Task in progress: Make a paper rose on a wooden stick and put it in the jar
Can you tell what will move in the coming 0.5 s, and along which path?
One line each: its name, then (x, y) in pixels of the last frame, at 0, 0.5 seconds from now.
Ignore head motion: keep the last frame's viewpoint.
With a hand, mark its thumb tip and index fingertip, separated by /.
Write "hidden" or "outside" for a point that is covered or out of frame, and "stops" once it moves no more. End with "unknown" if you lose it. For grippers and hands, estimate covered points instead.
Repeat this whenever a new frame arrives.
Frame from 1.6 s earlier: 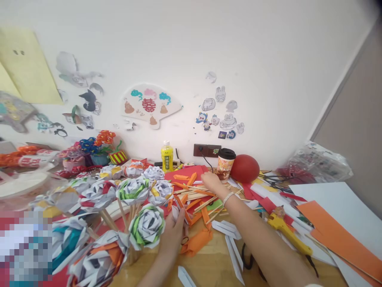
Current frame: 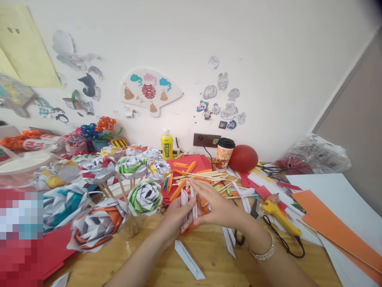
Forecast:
left hand: (195, 196)/(195, 211) (201, 201)/(197, 213)
right hand: (195, 226)/(190, 180) (196, 218)/(191, 181)

